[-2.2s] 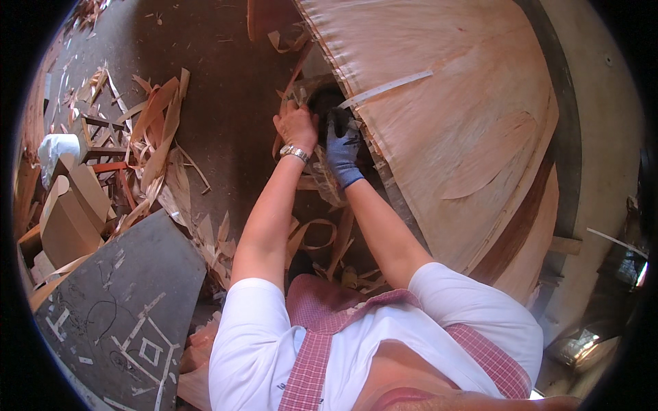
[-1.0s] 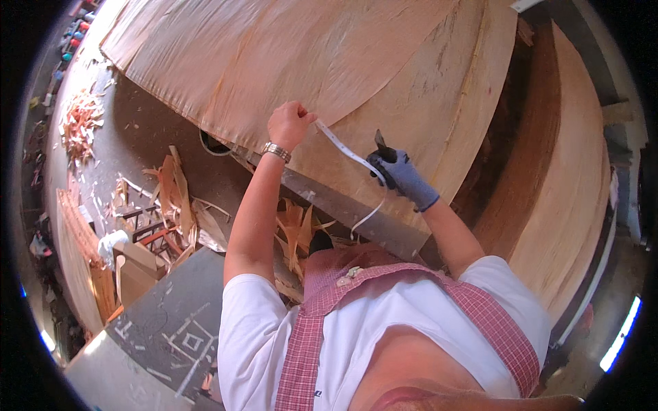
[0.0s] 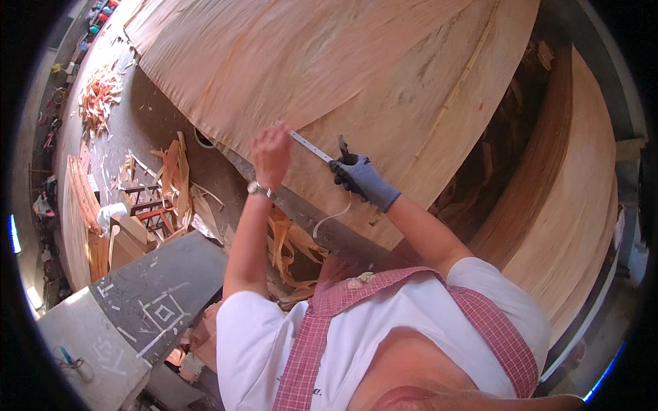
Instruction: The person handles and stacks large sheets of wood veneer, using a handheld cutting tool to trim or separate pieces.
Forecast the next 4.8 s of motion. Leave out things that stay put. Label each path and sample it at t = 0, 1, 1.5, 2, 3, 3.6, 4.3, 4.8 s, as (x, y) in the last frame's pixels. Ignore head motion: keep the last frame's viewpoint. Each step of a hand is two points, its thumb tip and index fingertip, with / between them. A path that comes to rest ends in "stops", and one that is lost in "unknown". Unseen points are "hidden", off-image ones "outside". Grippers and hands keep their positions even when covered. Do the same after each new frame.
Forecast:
small cutting knife: (345, 151) (417, 68) outside outside (484, 5) (472, 14) (346, 25) (423, 37)
white paper tape strip: (331, 162) (435, 107) (411, 29) (455, 14) (481, 5) (473, 15) hidden hidden
left hand: (288, 137)/(281, 124) (406, 83)/(402, 63) (390, 16)/(389, 0) outside (477, 6)/outside (474, 19)/(472, 7) (351, 45)/(341, 29) (358, 42)/(347, 31)
right hand: (332, 162)/(336, 170) (417, 73)/(418, 77) (392, 5)/(393, 12) outside (485, 8)/(487, 12) (475, 16)/(475, 18) (343, 36)/(344, 39) (418, 43)/(422, 42)

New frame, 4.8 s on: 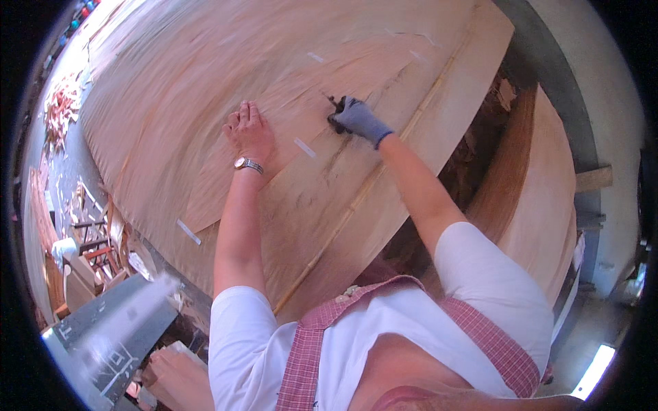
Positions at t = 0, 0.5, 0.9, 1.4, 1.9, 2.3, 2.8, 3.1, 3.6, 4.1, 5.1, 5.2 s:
small cutting knife: (335, 104) (324, 270) (296, 305) (280, 315) (263, 315) (273, 336) (270, 339) (276, 336) (293, 329) (377, 392) (486, 397) (486, 399)
large patched veneer sheet: (298, 113) (298, 113) (252, 113) (293, 130) (340, 109) (362, 126) (353, 162) (359, 170) (366, 160) (423, 196) (493, 278) (494, 281)
long bamboo stick: (378, 173) (378, 173) (378, 173) (336, 223) (274, 275) hidden hidden hidden hidden hidden hidden hidden
narrow veneer offcut: hidden hidden hidden hidden hidden (294, 219) (317, 214) (335, 184) (278, 134) (226, 157) stops
left hand: (256, 120)/(246, 106) (288, 279)/(283, 275) (189, 192)/(181, 182) (152, 164)/(149, 158) (338, 214)/(341, 203) (386, 269)/(389, 256) (321, 232)/(322, 197) (315, 198)/(314, 187) (198, 168)/(196, 164) (185, 218)/(167, 181) (401, 323)/(405, 317) (404, 325)/(406, 319)
right hand: (327, 113)/(335, 109) (314, 275)/(307, 272) (291, 303)/(278, 290) (275, 316)/(281, 308) (257, 319)/(268, 311) (271, 339)/(294, 335) (268, 337)/(294, 337) (271, 335)/(299, 334) (286, 327)/(305, 322) (371, 390)/(361, 393) (486, 397)/(481, 397) (486, 396)/(482, 397)

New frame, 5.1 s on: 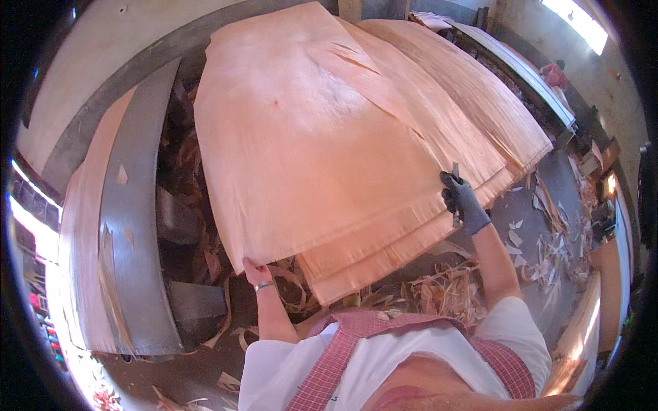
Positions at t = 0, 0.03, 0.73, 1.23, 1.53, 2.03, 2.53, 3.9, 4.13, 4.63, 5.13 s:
small cutting knife: (454, 175) (465, 175) (507, 164) (500, 174) (497, 187) (488, 191) (488, 180) (483, 183) (485, 188) (482, 185) (493, 200)
large patched veneer sheet: (314, 144) (323, 141) (404, 128) (400, 130) (395, 135) (384, 142) (390, 141) (401, 189) (399, 190) (405, 189) (409, 171)
long bamboo stick: hidden hidden (500, 154) (491, 161) (488, 173) (480, 178) (481, 167) (476, 170) (477, 174) (477, 173) (482, 181)
left hand: (245, 258)/(255, 252) (246, 256)/(255, 252) (300, 255)/(308, 254) (316, 263)/(323, 265) (327, 264)/(330, 264) (332, 270)/(330, 269) (341, 252)/(339, 251) (331, 261)/(333, 266) (339, 263)/(346, 266) (384, 241)/(385, 243) (382, 241)/(382, 243)
right hand: (449, 176)/(453, 185) (454, 174)/(456, 183) (501, 163)/(501, 170) (496, 173)/(495, 179) (492, 185)/(492, 186) (484, 189)/(486, 188) (485, 179)/(486, 176) (481, 182)/(482, 177) (482, 186)/(483, 180) (477, 186)/(481, 185) (487, 198)/(492, 196)

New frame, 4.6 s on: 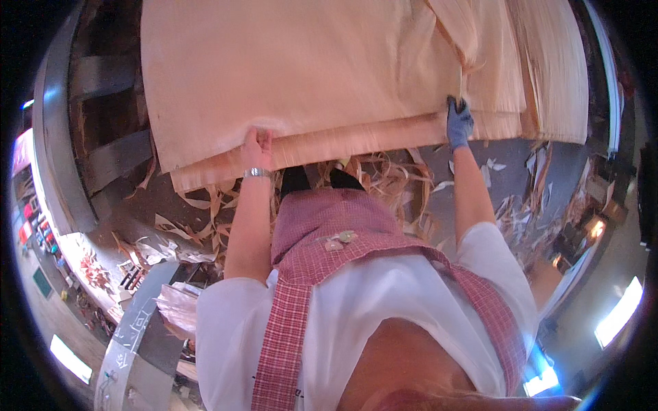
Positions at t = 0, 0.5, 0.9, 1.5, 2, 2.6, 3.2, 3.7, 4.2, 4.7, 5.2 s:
small cutting knife: (460, 104) (461, 134) (485, 142) (543, 120) (543, 74) (499, 100) (521, 112) (525, 114) (506, 73) (443, 58) (507, 90)
large patched veneer sheet: (314, 57) (334, 30) outside outside outside (359, 22) (384, 20) (387, 17) outside outside outside
long bamboo stick: (462, 82) (463, 99) (486, 114) (535, 44) (527, 4) (492, 48) (447, 15) (454, 6) outside (461, 122) (501, 80)
left hand: (252, 129)/(255, 130) (255, 125)/(257, 126) (253, 122)/(255, 123) (242, 126)/(245, 129) (250, 129)/(257, 132) (259, 131)/(269, 134) (439, 108)/(434, 123) (448, 102)/(446, 117) (438, 100)/(436, 110) (462, 106)/(460, 113) (486, 101)/(492, 106)
right hand: (450, 99)/(459, 100) (453, 127)/(465, 128) (481, 137)/(483, 141) (539, 114)/(542, 118) (536, 67)/(540, 71) (493, 95)/(493, 98) (514, 106)/(520, 112) (518, 107)/(518, 110) (499, 81)/(489, 72) (443, 80)/(430, 76) (499, 95)/(498, 100)

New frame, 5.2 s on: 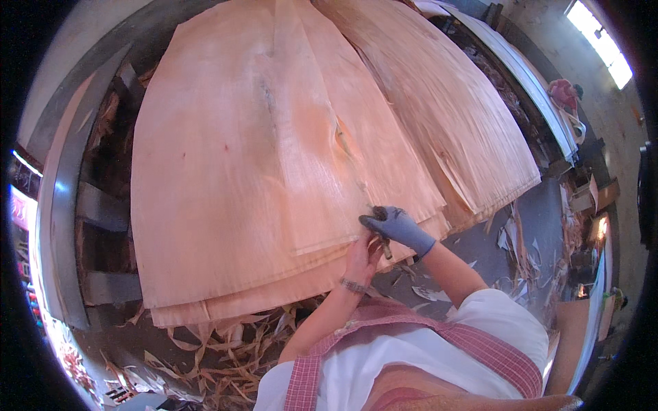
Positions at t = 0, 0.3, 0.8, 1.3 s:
small cutting knife: (376, 212) (395, 213) (365, 189) (382, 205)
large patched veneer sheet: (252, 164) (251, 159) (245, 150) (241, 164)
long bamboo stick: (370, 206) (377, 191) (342, 136) (367, 173)
left hand: (365, 230)/(375, 231) (269, 275)/(280, 268) (206, 253)/(208, 249) (206, 285)/(210, 277)
right hand: (365, 221)/(375, 224) (381, 218)/(388, 228) (357, 191)/(363, 197) (373, 205)/(381, 206)

